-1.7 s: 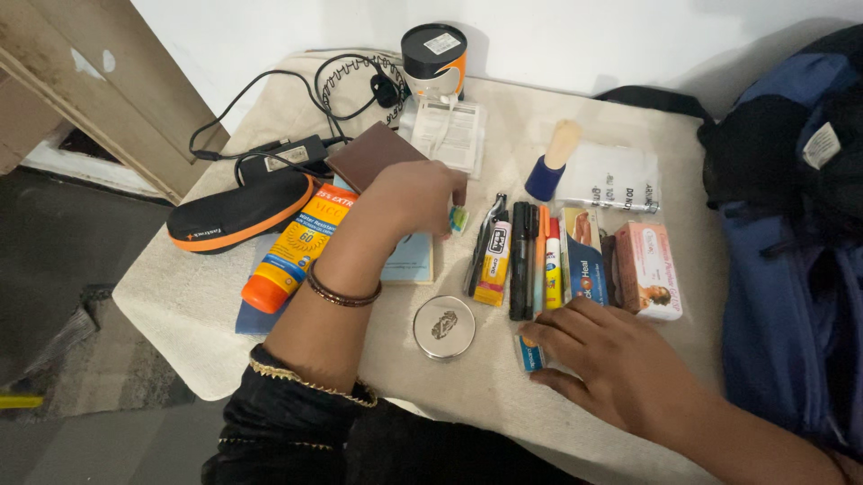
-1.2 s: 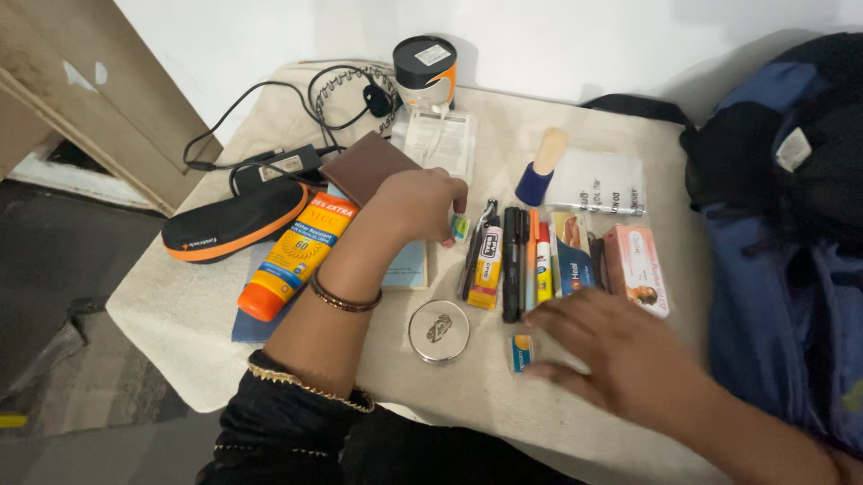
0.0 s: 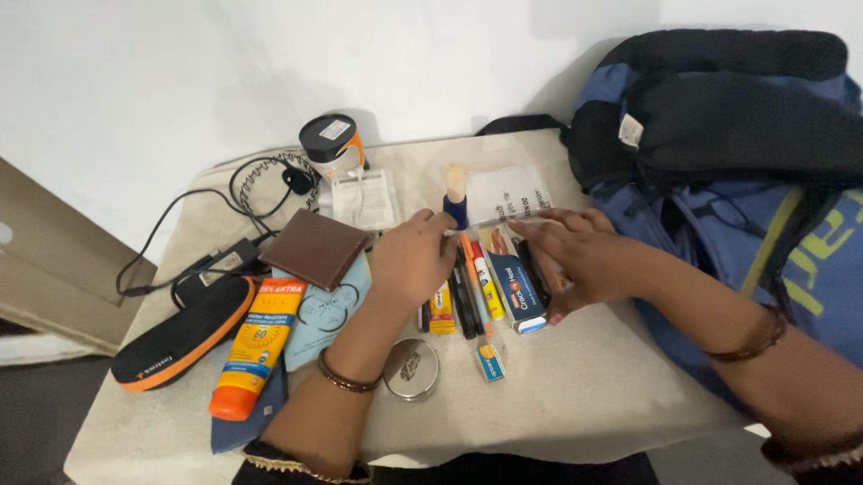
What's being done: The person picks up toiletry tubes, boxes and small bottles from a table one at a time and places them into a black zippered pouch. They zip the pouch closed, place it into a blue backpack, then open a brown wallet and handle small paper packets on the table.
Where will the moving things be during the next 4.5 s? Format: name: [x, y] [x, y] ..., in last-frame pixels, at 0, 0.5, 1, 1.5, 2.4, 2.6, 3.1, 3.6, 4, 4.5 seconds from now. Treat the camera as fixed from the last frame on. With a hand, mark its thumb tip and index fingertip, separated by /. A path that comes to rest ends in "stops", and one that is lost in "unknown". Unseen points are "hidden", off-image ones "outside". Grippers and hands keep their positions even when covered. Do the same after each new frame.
black zippered pouch: [735, 132] [735, 132] outside [710, 160] [598, 229] [608, 219] [617, 215] [603, 229] [605, 290] [606, 261]
left hand: [458, 240]/[451, 230] [480, 212]/[476, 203] [560, 219]/[554, 211] [519, 233]/[515, 217] [574, 290]/[574, 265] [561, 257]/[559, 257] [520, 233]/[526, 216] [522, 243]/[516, 212] [518, 236]/[537, 245] [490, 214]/[496, 214]
right hand: [556, 328]/[510, 226] [557, 274]/[519, 203] [818, 153]/[814, 113] [730, 122]/[731, 91] [643, 229]/[628, 194] [647, 216]/[638, 183] [652, 213]/[652, 179] [621, 223]/[639, 179] [618, 227]/[626, 199] [643, 211]/[639, 199]

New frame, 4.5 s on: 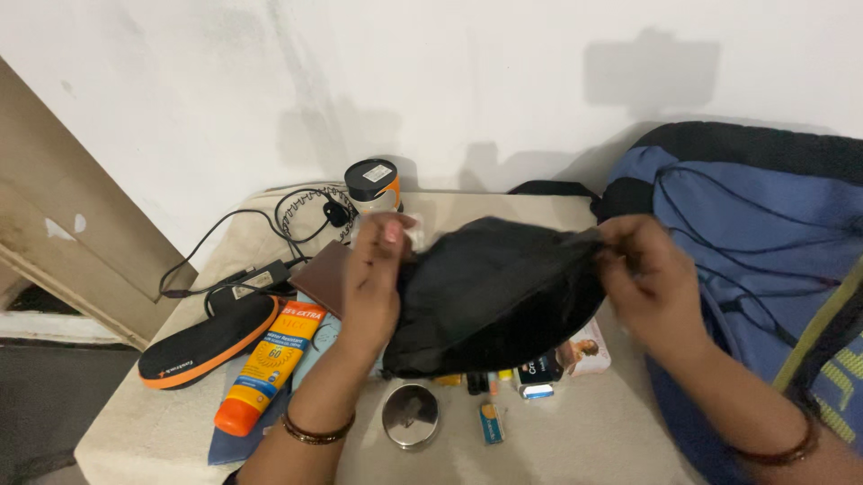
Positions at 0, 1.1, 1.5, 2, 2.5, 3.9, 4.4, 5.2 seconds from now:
black zippered pouch: [492, 296] [607, 257] [624, 254] [574, 327] [550, 323] [400, 210] [393, 209] [393, 234]
pink soap box: [587, 350] [587, 350] [587, 350] [587, 350] [587, 350] [587, 350] [590, 308] [586, 268]
left hand: [400, 228]/[417, 233] [482, 299]/[486, 259] [485, 296]/[493, 266] [494, 285]/[499, 261] [523, 312]/[519, 288] [385, 200]/[350, 179] [387, 196]/[306, 180] [363, 242]/[314, 231]
right hand: [602, 259]/[599, 242] [720, 203]/[712, 184] [726, 209]/[714, 188] [618, 258]/[599, 228] [582, 314]/[585, 225] [608, 312]/[616, 303] [586, 338]/[597, 273] [591, 291]/[602, 239]

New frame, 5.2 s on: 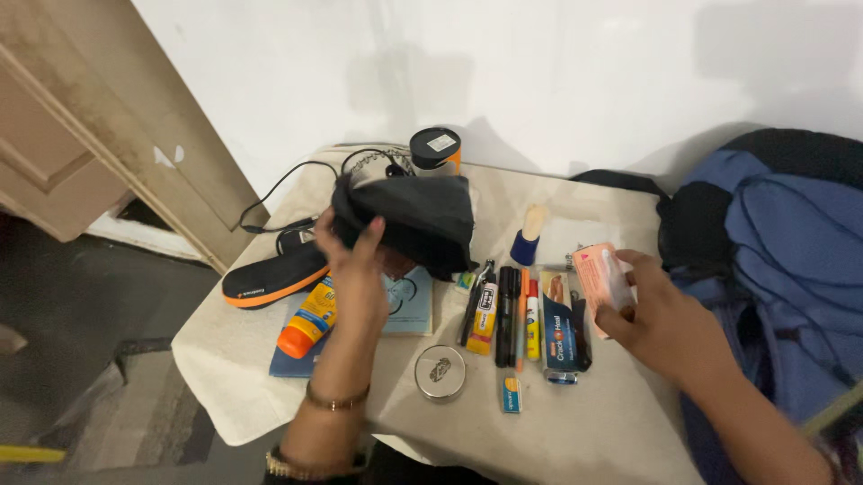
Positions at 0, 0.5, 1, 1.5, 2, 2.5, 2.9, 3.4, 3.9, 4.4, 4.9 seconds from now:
black zippered pouch: [411, 218] [387, 233] [467, 223] [471, 227] [433, 210] [435, 218] [453, 224] [458, 240] stops
pink soap box: [601, 286] [604, 274] [619, 268] [505, 300] [507, 274] [508, 250] [509, 231] hidden hidden hidden hidden
blue-handled shaving brush: [529, 236] [529, 236] [529, 236] [529, 236] [529, 236] [529, 236] [529, 236] [577, 182] [534, 184] [518, 180] [516, 187]
left hand: [376, 226]/[335, 207] [418, 311]/[424, 277] [450, 188]/[446, 177] [465, 203]/[462, 190] [474, 209]/[472, 192] [509, 224]/[493, 203] [509, 203]/[495, 200] [543, 241]/[523, 191] [539, 219]/[523, 181] [516, 210]/[508, 174] [513, 212]/[510, 178]
right hand: [600, 311]/[626, 258] [600, 302]/[639, 247] [615, 298]/[646, 245] [526, 345]/[526, 280] [477, 252]/[475, 234] [492, 245]/[494, 248] [572, 198]/[581, 178] [591, 191]/[603, 174] [598, 185]/[592, 152] [544, 214]/[556, 167] [538, 230]/[546, 176]

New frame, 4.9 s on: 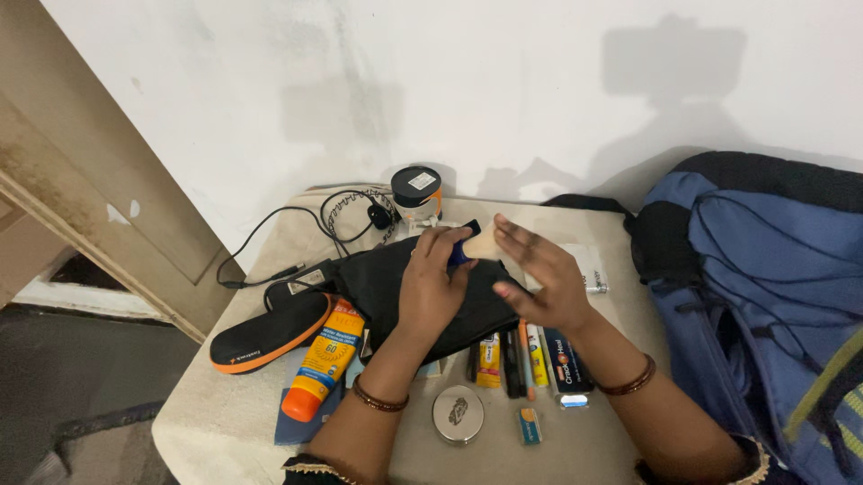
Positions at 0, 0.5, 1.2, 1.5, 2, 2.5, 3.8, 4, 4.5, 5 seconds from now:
black zippered pouch: [411, 294] [411, 294] [411, 294] [411, 294] [411, 294] [411, 294] [424, 271] [428, 267] [441, 269] [439, 270]
blue-handled shaving brush: [472, 247] [466, 237] [519, 208] [514, 216] [496, 260] [543, 222] hidden hidden hidden hidden
blue Crack Heal cream box: [568, 361] [568, 361] [568, 361] [568, 361] [568, 361] [568, 361] [568, 361] [568, 361] [568, 361] [588, 343]
left hand: [471, 263]/[465, 231] [478, 253]/[469, 223] [433, 240]/[472, 220] [436, 244]/[467, 212] [444, 240]/[489, 222] [501, 276]/[490, 259] [500, 258]/[498, 251] [506, 263]/[502, 254] [509, 269]/[505, 260] [501, 265]/[498, 257]
right hand: [497, 282]/[499, 229] [486, 277]/[488, 235] [533, 228]/[545, 197] [529, 235]/[537, 208] [521, 276]/[510, 252] [572, 217]/[562, 212] [478, 299]/[487, 280] [488, 298]/[487, 291] [538, 294]/[558, 288] [542, 301]/[555, 292]

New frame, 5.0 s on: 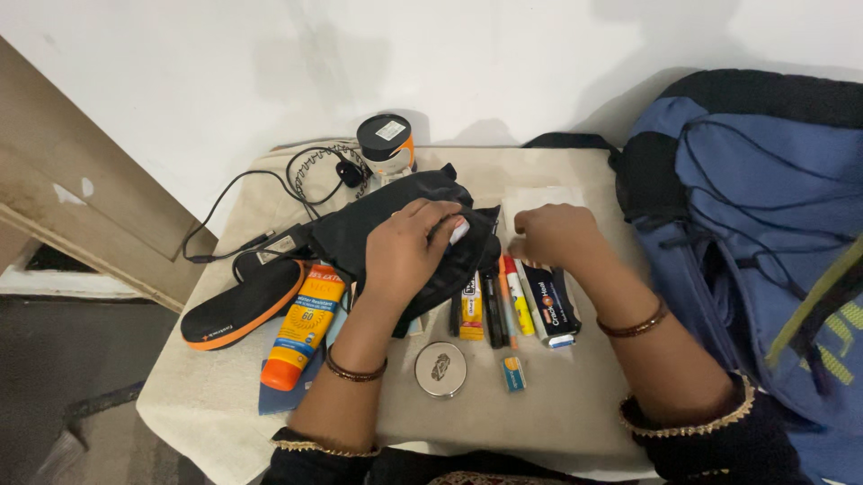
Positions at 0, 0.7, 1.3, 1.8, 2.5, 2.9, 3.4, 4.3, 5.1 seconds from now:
black zippered pouch: [394, 229] [374, 235] [375, 228] [377, 225] [387, 222] [400, 225] [403, 234] [396, 229] [396, 229]
blue Crack Heal cream box: [549, 296] [450, 242] [441, 251] hidden hidden hidden hidden hidden hidden
folding pocket knife: [569, 302] [569, 302] [569, 302] [569, 302] [569, 302] [569, 302] [555, 258] [512, 241] [533, 245]
left hand: [458, 219]/[456, 209] [440, 205]/[435, 194] [442, 204]/[438, 192] [447, 207]/[444, 195] [451, 214]/[446, 203] [469, 238]/[466, 223] [495, 264]/[494, 248] [488, 255]/[489, 246] [500, 259]/[501, 243]
right hand: [513, 252]/[527, 242] [491, 230]/[488, 191] [432, 277]/[429, 243] [438, 266]/[435, 257] [449, 266]/[431, 255] [547, 245]/[536, 237] [550, 279]/[563, 267] [517, 258]/[511, 244] [515, 265]/[520, 256]

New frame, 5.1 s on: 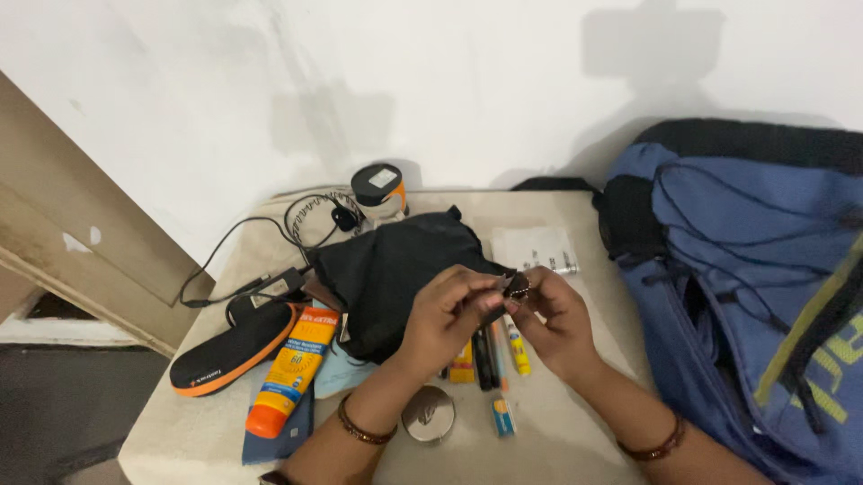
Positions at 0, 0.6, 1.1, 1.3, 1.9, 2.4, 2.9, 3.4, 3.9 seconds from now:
folding pocket knife: [512, 286] [485, 270] [460, 295] [457, 285] [491, 265] [538, 242] [517, 257] [489, 281] [482, 279]
left hand: [494, 299]/[495, 284] [417, 255]/[421, 251] [436, 272]/[431, 265] [415, 259]/[421, 258] [418, 261]/[450, 245] [469, 287]/[484, 271] [496, 306]/[492, 293] [489, 314]/[484, 300] [484, 290]/[495, 301]
right hand: [510, 306]/[515, 297] [534, 280]/[528, 280] [511, 306]/[494, 325] [514, 307]/[482, 314] [527, 283]/[522, 262] [556, 261]/[559, 246] [545, 278]/[536, 251] [490, 320]/[496, 265] [495, 308]/[503, 271]

